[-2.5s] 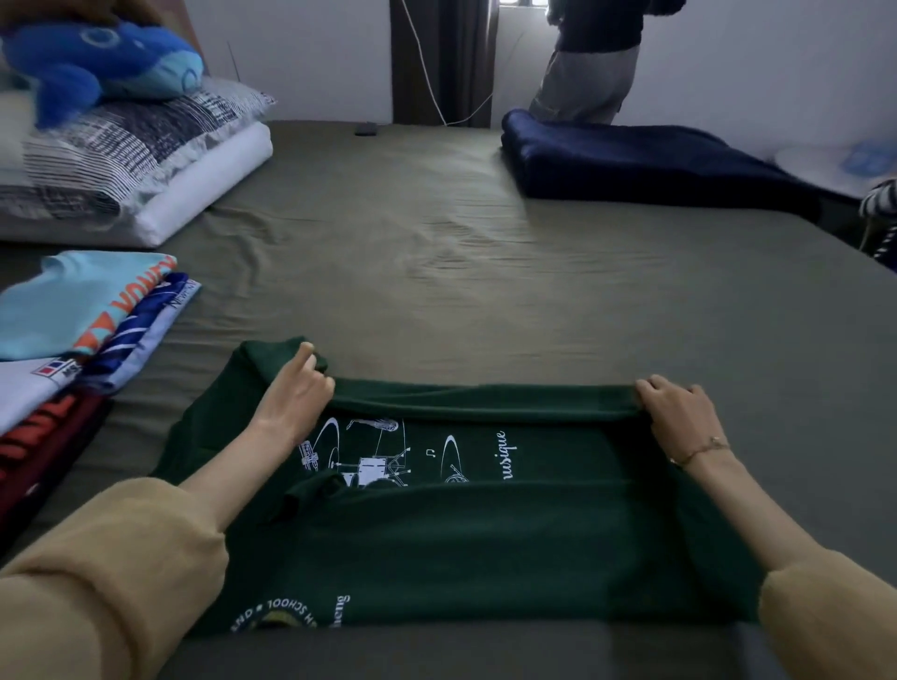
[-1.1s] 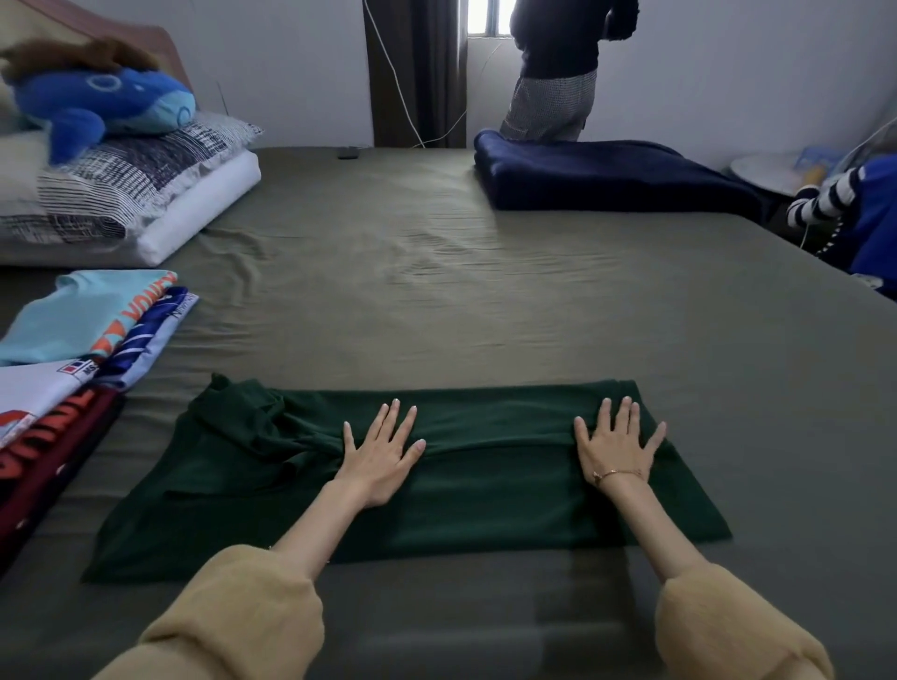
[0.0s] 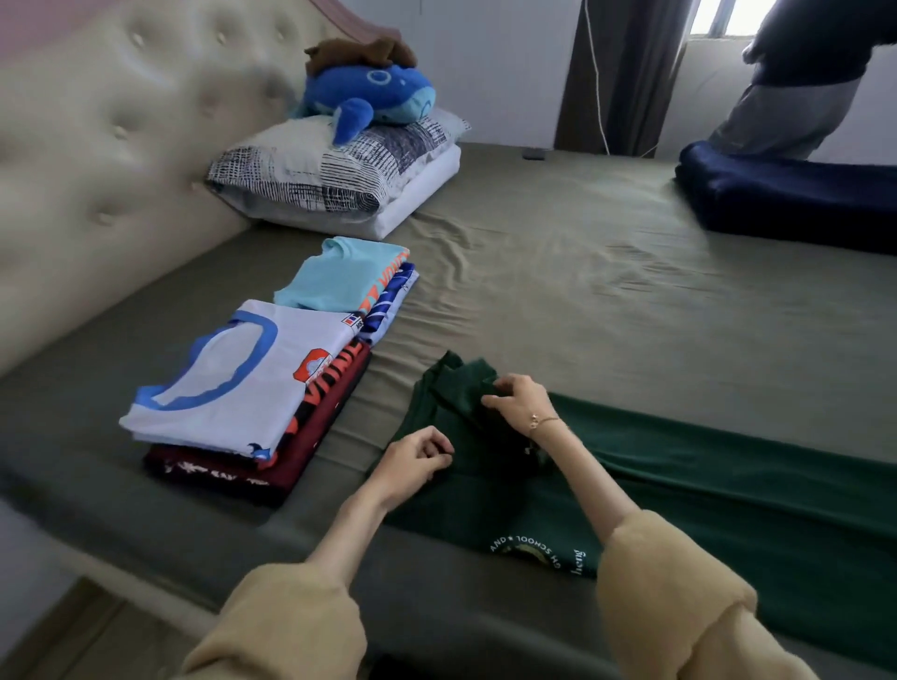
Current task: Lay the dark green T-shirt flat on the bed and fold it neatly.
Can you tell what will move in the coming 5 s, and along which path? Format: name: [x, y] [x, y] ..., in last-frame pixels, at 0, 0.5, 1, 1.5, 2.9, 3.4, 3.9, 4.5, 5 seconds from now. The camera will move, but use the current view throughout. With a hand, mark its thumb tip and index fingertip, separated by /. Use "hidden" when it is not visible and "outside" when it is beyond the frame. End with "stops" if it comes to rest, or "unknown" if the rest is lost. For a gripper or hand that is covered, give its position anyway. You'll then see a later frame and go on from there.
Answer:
dark green T-shirt: [659, 498] [651, 504] [656, 505] [659, 505] [622, 502] [592, 490] [547, 477] [524, 470] [512, 469]
left hand: [449, 455]/[450, 456] [427, 418]/[438, 446] [405, 459]/[424, 448] [428, 424]/[429, 437] unknown
right hand: [479, 400]/[487, 388] [489, 487]/[454, 470] [478, 418]/[483, 418] [520, 417]/[540, 419] outside [779, 465]/[781, 465] [573, 430]/[584, 424] [429, 404]/[452, 393] [527, 430]/[534, 407]

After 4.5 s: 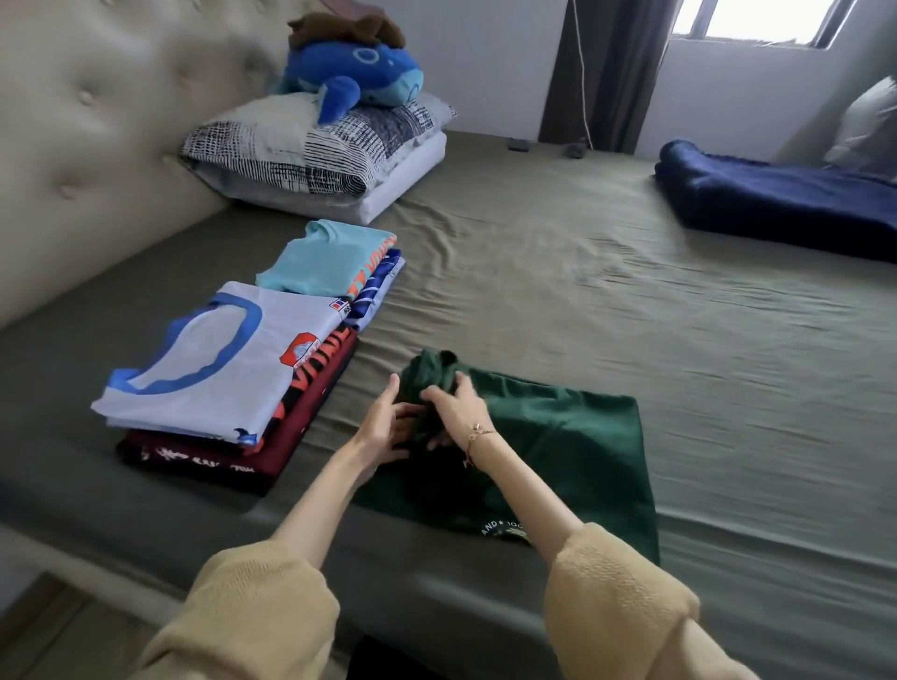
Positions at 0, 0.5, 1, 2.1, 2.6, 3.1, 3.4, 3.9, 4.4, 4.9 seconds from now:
dark green T-shirt: [516, 456] [503, 455] [507, 461] [507, 460] [518, 463] [641, 499] [616, 492] [565, 477] [569, 477] [574, 476]
left hand: [403, 378]/[435, 415] [401, 385]/[399, 393] [477, 466]/[479, 427] [537, 456]/[532, 410] [567, 471]/[553, 426] [691, 479]/[681, 459] [606, 431]/[617, 423] [530, 416]/[540, 431] [595, 443]/[582, 391] [539, 452]/[504, 405]
right hand: [422, 389]/[444, 379] [520, 416]/[527, 393] [528, 532]/[518, 484] [614, 453]/[652, 459] [632, 440]/[614, 457] [797, 477]/[783, 493] [695, 424]/[704, 441] [532, 429]/[548, 405] [597, 433]/[617, 399] [609, 435]/[641, 450]

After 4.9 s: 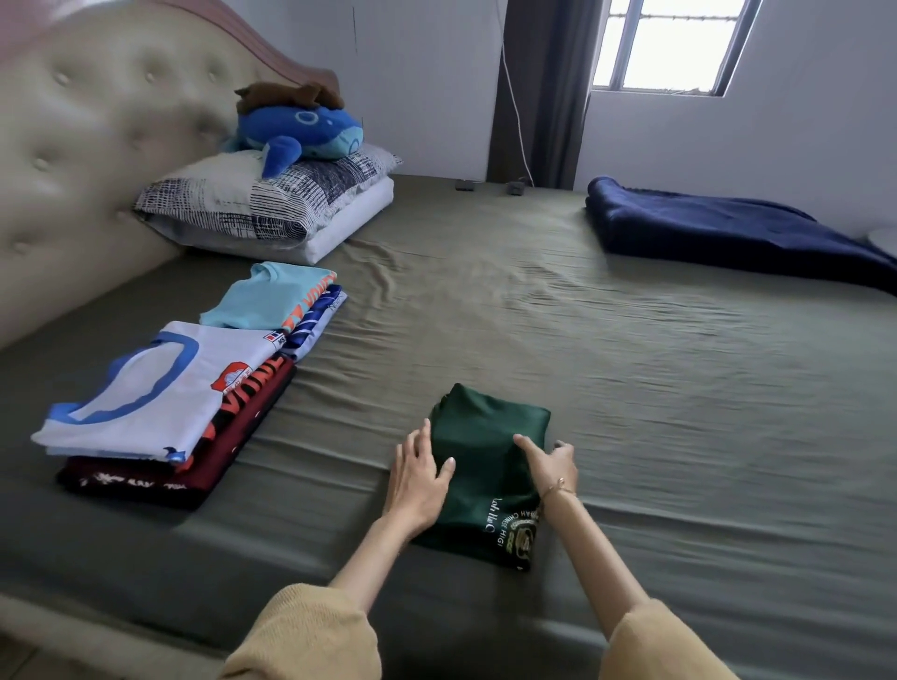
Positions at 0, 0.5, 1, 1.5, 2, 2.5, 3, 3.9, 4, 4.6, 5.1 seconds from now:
dark green T-shirt: [484, 474] [451, 419] [413, 378] [428, 438] [359, 330] [270, 239] [276, 299] [275, 297] [272, 290] [133, 220] outside
folded T-shirt stack with light blue top: [276, 303] [276, 303] [276, 303] [276, 303] [276, 303] [276, 303] [276, 303] [242, 322] [242, 315] [92, 245] outside
left hand: [449, 455]/[421, 416] [415, 421]/[422, 422] [353, 374]/[374, 382] [404, 427]/[388, 450] [329, 301]/[315, 306] [231, 236]/[246, 220] [238, 301]/[237, 310] [262, 260]/[278, 301] [255, 249]/[272, 293] [79, 150]/[109, 206] outside
right hand: [511, 435]/[546, 448] [461, 364]/[462, 363] [471, 402]/[432, 382] [448, 419]/[467, 431] [377, 302]/[375, 297] [289, 228]/[293, 216] [303, 277]/[319, 289] [285, 267]/[294, 299] [289, 260]/[293, 288] [154, 164]/[192, 229] outside

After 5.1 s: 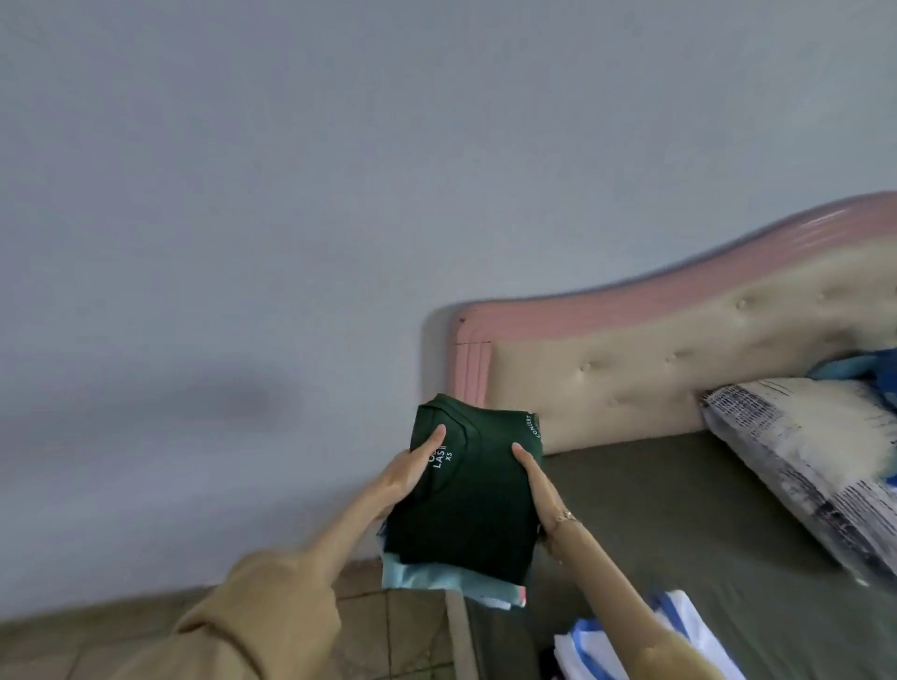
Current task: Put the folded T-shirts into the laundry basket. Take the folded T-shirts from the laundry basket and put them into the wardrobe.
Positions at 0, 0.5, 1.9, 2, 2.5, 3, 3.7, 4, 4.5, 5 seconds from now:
dark green T-shirt: [467, 491] outside hidden hidden hidden hidden hidden hidden hidden hidden
folded T-shirt stack with light blue top: [453, 580] outside hidden hidden hidden hidden hidden hidden hidden hidden
left hand: [447, 422]/[444, 452] outside/[0, 560] unknown
right hand: [506, 443]/[500, 468] [27, 509]/[92, 531] unknown

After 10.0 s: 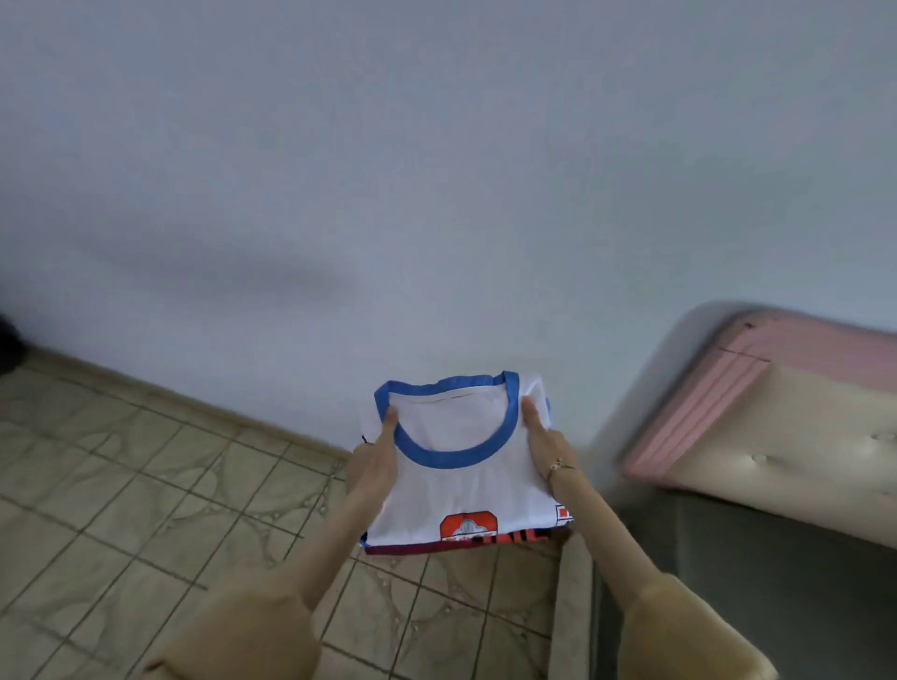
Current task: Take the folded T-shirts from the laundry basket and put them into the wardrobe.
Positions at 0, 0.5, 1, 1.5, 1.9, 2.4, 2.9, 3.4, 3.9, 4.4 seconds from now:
folded T-shirt stack with white blue-collared top: [462, 463] [157, 393] outside outside outside outside outside outside outside outside
left hand: [392, 401]/[408, 439] [38, 371]/[84, 402] outside outside outside outside outside outside outside outside
right hand: [524, 395]/[512, 435] [198, 308]/[225, 317] outside outside outside outside outside outside outside outside

